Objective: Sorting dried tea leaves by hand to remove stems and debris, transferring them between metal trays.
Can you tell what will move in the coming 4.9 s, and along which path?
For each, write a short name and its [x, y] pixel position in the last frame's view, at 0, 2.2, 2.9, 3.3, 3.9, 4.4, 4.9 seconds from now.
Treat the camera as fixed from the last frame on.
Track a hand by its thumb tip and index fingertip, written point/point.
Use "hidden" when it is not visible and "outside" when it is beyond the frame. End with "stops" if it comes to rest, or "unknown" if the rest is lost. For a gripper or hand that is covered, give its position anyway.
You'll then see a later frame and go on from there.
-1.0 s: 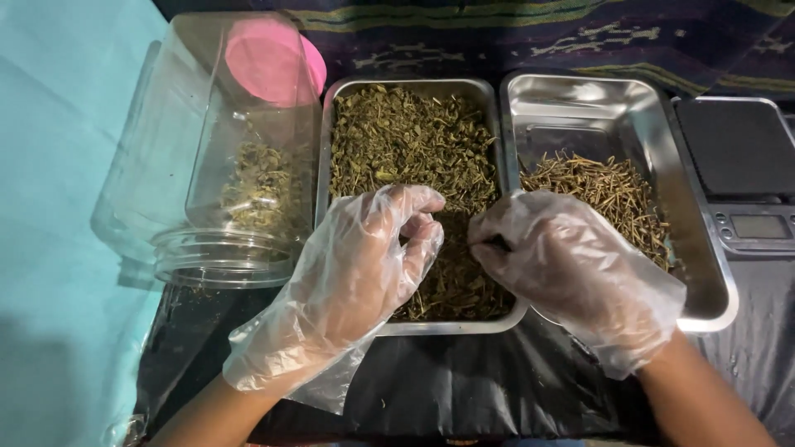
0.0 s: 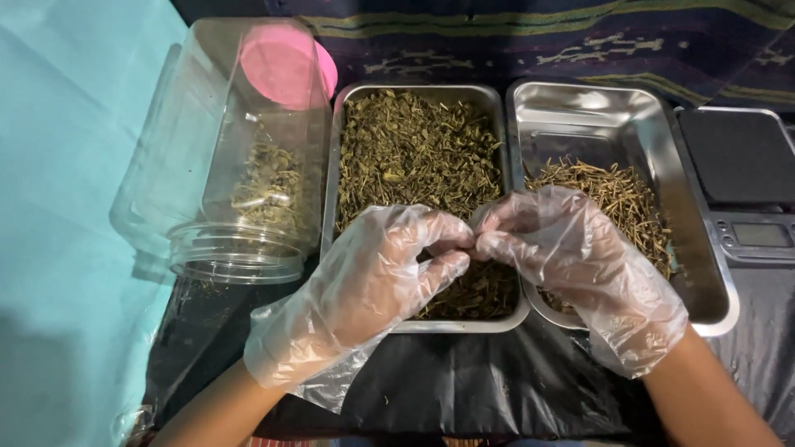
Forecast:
thin dried tea sprig: [473, 247] [403, 289] hidden hidden hidden hidden hidden
left hand: [465, 258]/[466, 239] [399, 298]/[399, 289] [271, 261]/[259, 272] [316, 311]/[320, 321] [465, 92]/[480, 75] [488, 158]/[486, 141] [464, 249]/[466, 227]
right hand: [521, 225]/[492, 227] [495, 227]/[483, 214] [506, 220]/[492, 210] [538, 222]/[498, 211] [423, 116]/[415, 84] [500, 167]/[491, 156] [549, 173]/[547, 170]

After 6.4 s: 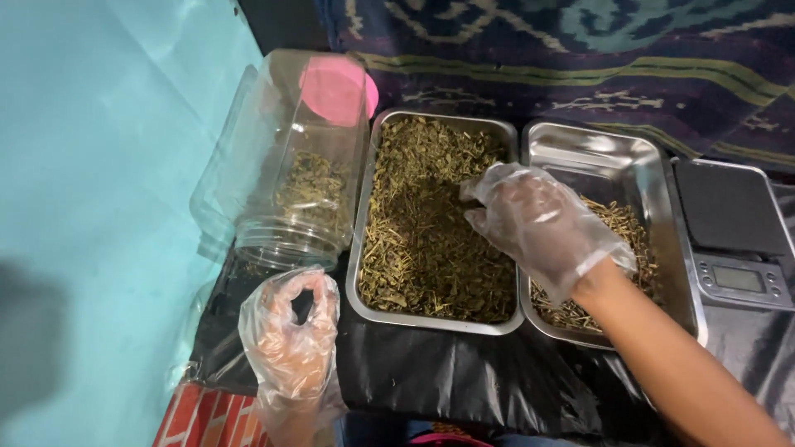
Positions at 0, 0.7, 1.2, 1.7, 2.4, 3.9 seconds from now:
small dried tea leaf: hidden hidden hidden [432, 279] [468, 284] hidden
left hand: [315, 271]/[318, 281] [333, 273]/[325, 275] [337, 271]/[329, 274] [360, 288]/[352, 285] [456, 292]/[451, 270] [319, 320]/[328, 306]
right hand: [524, 172]/[513, 170] [482, 217]/[434, 235] [450, 242]/[424, 242] [436, 278]/[436, 270] [500, 251]/[499, 250] [496, 227]/[443, 236]

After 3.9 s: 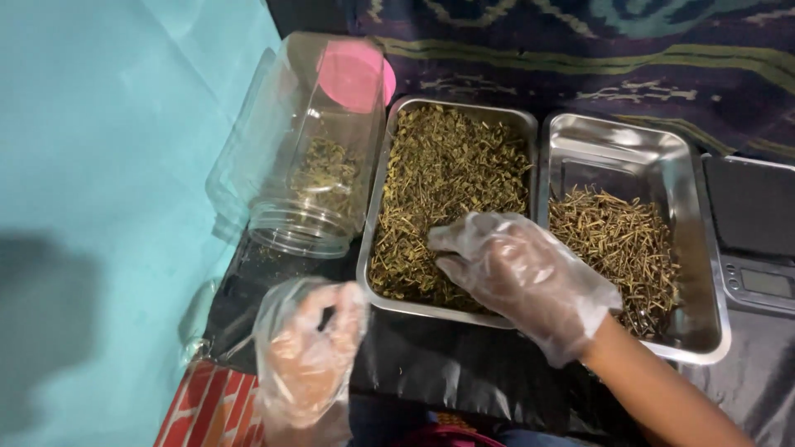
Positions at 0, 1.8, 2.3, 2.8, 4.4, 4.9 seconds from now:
left hand: [323, 303]/[333, 290] [448, 188]/[445, 192] [448, 191]/[447, 192] [445, 184]/[436, 184] [325, 313]/[329, 288] [292, 209]/[302, 207]
right hand: [510, 220]/[454, 226] [476, 223]/[436, 227] [472, 245]/[443, 231] [468, 270]/[437, 260] [515, 225]/[500, 231] [503, 231]/[486, 240]

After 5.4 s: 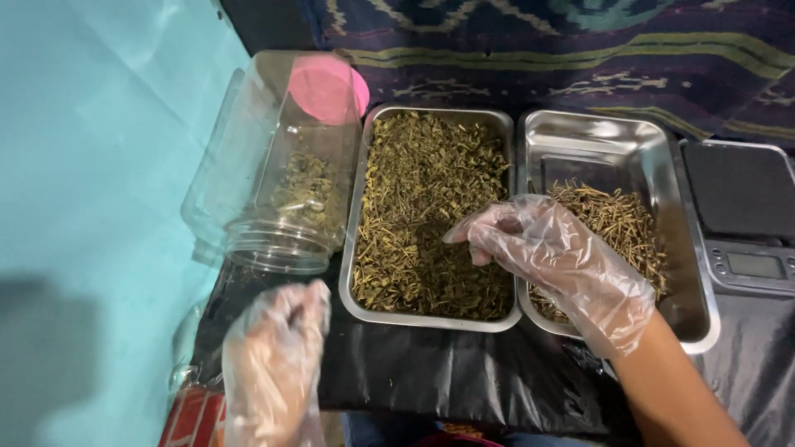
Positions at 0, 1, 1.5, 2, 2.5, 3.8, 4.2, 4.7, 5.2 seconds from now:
left hand: [305, 301]/[316, 292] [389, 262]/[397, 267] [302, 303]/[312, 299] [286, 228]/[303, 219] [329, 294]/[321, 302] [438, 186]/[430, 199] [442, 188]/[428, 189] [432, 186]/[422, 196] [440, 191]/[417, 190]
right hand: [473, 228]/[454, 239] [469, 234]/[454, 240] [468, 241]/[451, 248] [466, 244]/[448, 245] [498, 222]/[449, 223] [458, 254]/[461, 207] [457, 217]/[431, 233] [463, 255]/[451, 227] [482, 239]/[477, 237]

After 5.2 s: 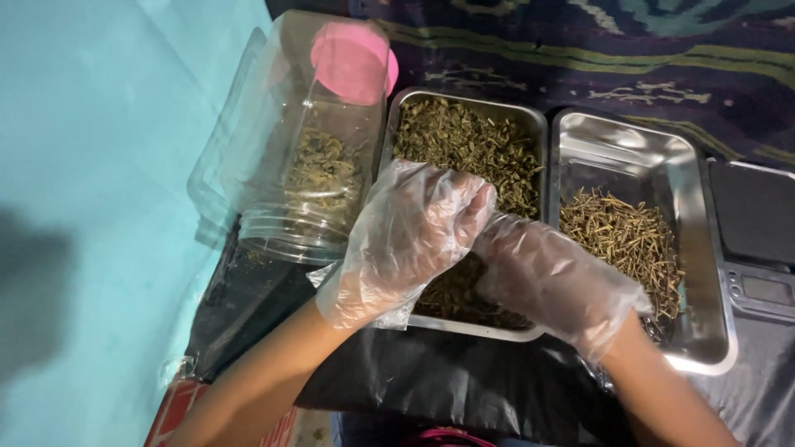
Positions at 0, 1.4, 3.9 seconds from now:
left hand: [486, 188]/[468, 184] [496, 193]/[499, 201] [507, 226]/[508, 222]
right hand: [513, 241]/[512, 239] [516, 238]/[502, 223] [522, 239]/[512, 231]

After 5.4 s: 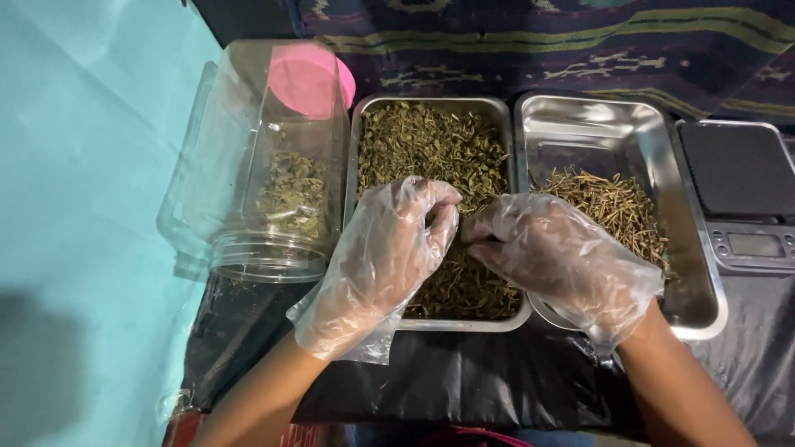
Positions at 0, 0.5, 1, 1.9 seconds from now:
left hand: [446, 208]/[454, 202] [457, 218]/[459, 208] [473, 232]/[480, 217] [481, 236]/[479, 223]
right hand: [481, 254]/[480, 262] [512, 234]/[489, 218] [485, 243]/[482, 234] [517, 212]/[507, 199]

